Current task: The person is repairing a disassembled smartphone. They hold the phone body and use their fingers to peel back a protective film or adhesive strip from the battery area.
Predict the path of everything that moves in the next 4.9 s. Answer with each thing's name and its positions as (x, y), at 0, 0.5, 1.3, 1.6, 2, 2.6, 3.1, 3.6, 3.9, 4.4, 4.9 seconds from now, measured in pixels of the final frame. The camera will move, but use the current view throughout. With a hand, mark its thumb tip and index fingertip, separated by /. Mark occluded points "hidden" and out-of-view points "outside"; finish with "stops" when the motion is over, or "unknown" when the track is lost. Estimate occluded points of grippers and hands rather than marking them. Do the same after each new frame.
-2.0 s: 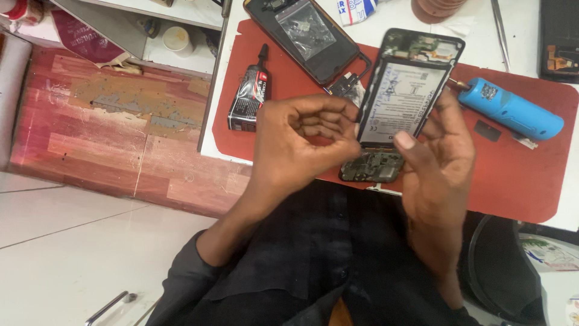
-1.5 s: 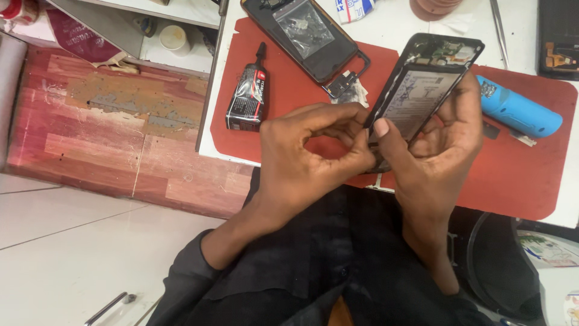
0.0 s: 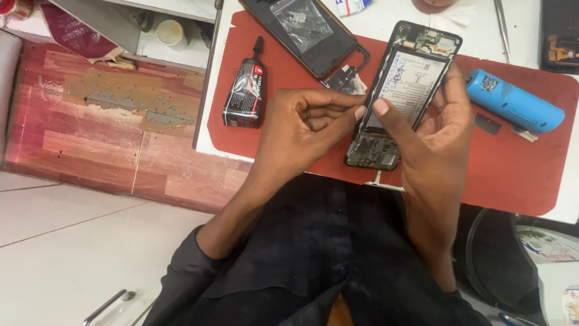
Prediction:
left hand: (359, 114)/(362, 99) (355, 114)/(359, 93) (353, 112)/(360, 90) (353, 117)/(360, 92) (357, 114)/(360, 94) (361, 124)/(361, 105) (371, 109)/(372, 81) (373, 104)/(366, 78) (367, 99)/(359, 77) (365, 109)/(358, 82) (357, 106)/(359, 83)
right hand: (376, 97)/(414, 51) (373, 97)/(417, 46) (381, 96)/(427, 41) (381, 98)/(427, 45) (376, 98)/(428, 45) (377, 100)/(431, 55) (377, 100)/(433, 62) (372, 104)/(425, 60) (369, 106)/(428, 54) (368, 105)/(424, 53) (367, 107)/(421, 53)

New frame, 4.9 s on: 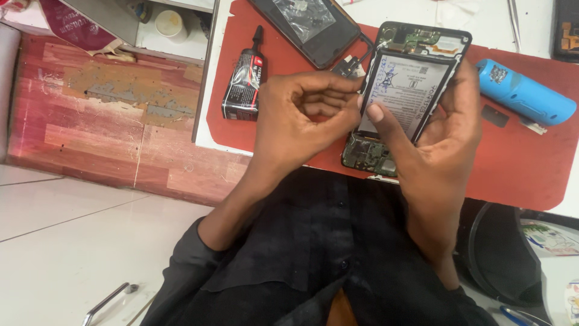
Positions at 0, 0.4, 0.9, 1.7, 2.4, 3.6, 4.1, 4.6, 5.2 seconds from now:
left hand: (358, 103)/(361, 79) (359, 103)/(361, 83) (362, 107)/(362, 80) (360, 102)/(365, 76) (363, 107)/(365, 78) (363, 166)/(373, 72) (372, 156)/(370, 70) (362, 108)/(359, 75) (358, 114)/(359, 78)
right hand: (367, 104)/(423, 48) (370, 102)/(423, 47) (370, 102)/(421, 51) (380, 101)/(422, 55) (377, 100)/(427, 45) (392, 96)/(428, 53) (395, 96)/(424, 55) (390, 96)/(421, 56) (389, 97)/(422, 54)

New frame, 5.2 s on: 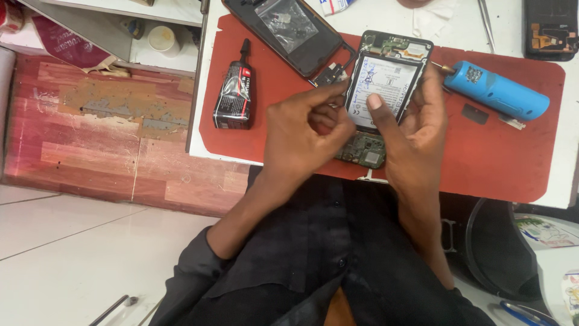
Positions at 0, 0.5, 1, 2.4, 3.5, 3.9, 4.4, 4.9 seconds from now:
opened smartphone body with exposed battery: (383, 98) (383, 98) (382, 99) (396, 105) (395, 106) (391, 104) (393, 105) (401, 107)
left hand: (343, 115)/(343, 80) (342, 113)/(347, 81) (346, 123)/(346, 79) (355, 131)/(362, 93) (353, 123)/(359, 88) (352, 125)/(351, 91) (351, 123)/(350, 106) (349, 125)/(357, 101)
right hand: (372, 97)/(400, 54) (370, 97)/(400, 54) (371, 100)/(399, 57) (362, 121)/(426, 54) (363, 116)/(410, 57) (356, 117)/(423, 44) (362, 123)/(439, 44) (374, 125)/(423, 49)

